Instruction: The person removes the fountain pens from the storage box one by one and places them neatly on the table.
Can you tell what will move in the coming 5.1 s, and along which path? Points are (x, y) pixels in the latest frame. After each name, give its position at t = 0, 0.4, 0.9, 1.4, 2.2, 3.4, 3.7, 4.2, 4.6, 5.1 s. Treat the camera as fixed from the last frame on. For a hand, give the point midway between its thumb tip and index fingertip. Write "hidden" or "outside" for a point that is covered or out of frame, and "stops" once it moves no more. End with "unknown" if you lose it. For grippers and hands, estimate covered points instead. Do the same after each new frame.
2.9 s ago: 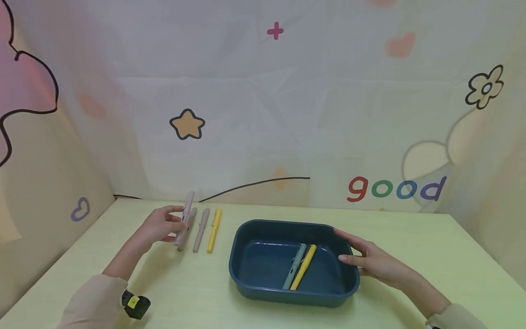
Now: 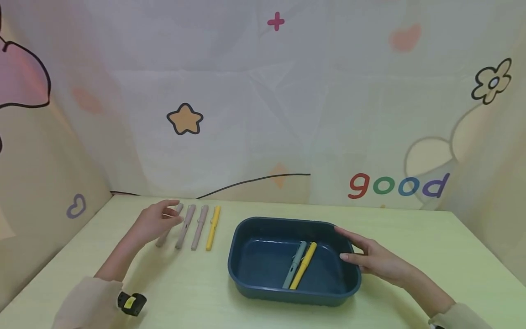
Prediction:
teal fountain pen: (294, 265) (294, 265) (294, 265) (294, 265) (295, 262) (288, 259) (283, 251) (271, 235) (251, 228) (217, 224)
left hand: (190, 208) (221, 206) (264, 218) (288, 236) (297, 256) (291, 253) (287, 243) (275, 227) (255, 221) (224, 217)

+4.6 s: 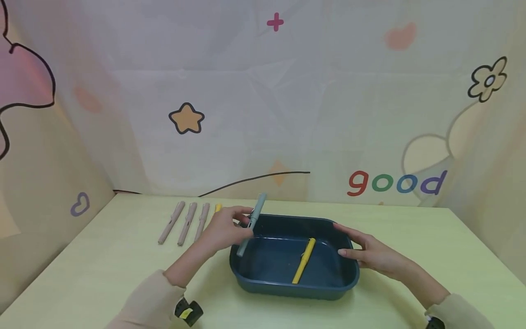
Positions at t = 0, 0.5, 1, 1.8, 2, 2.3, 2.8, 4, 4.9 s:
teal fountain pen: (251, 225) (219, 221) (188, 217) (159, 217) (156, 219) stops
left hand: (256, 217) (225, 214) (197, 211) (170, 212) (167, 213) (166, 214) (166, 217) (169, 206) (252, 212)

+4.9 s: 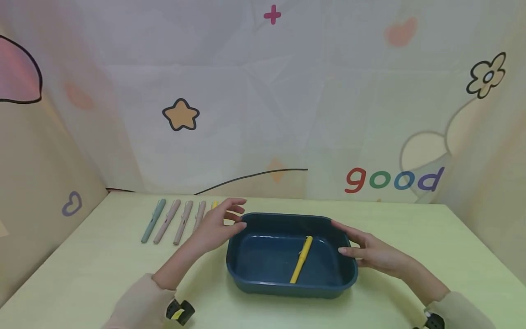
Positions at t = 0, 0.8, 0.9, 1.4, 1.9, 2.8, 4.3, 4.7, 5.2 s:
yellow fountain pen: (302, 260) (302, 260) (302, 260) (302, 260) (302, 261) (291, 244) (182, 212) (156, 215) (141, 217)
left hand: (249, 211) (298, 237) (301, 239) (304, 249) (299, 263) (294, 239) (194, 205) (170, 207) (155, 211)

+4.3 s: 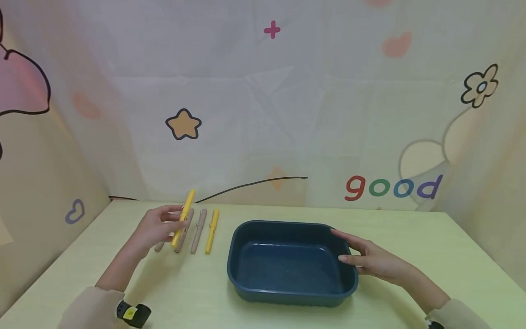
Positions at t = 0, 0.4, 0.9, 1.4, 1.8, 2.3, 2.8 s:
yellow fountain pen: (183, 218) (158, 221) (143, 223) (142, 226) stops
left hand: (195, 211) (171, 214) (156, 218) (153, 221) (151, 222) stops

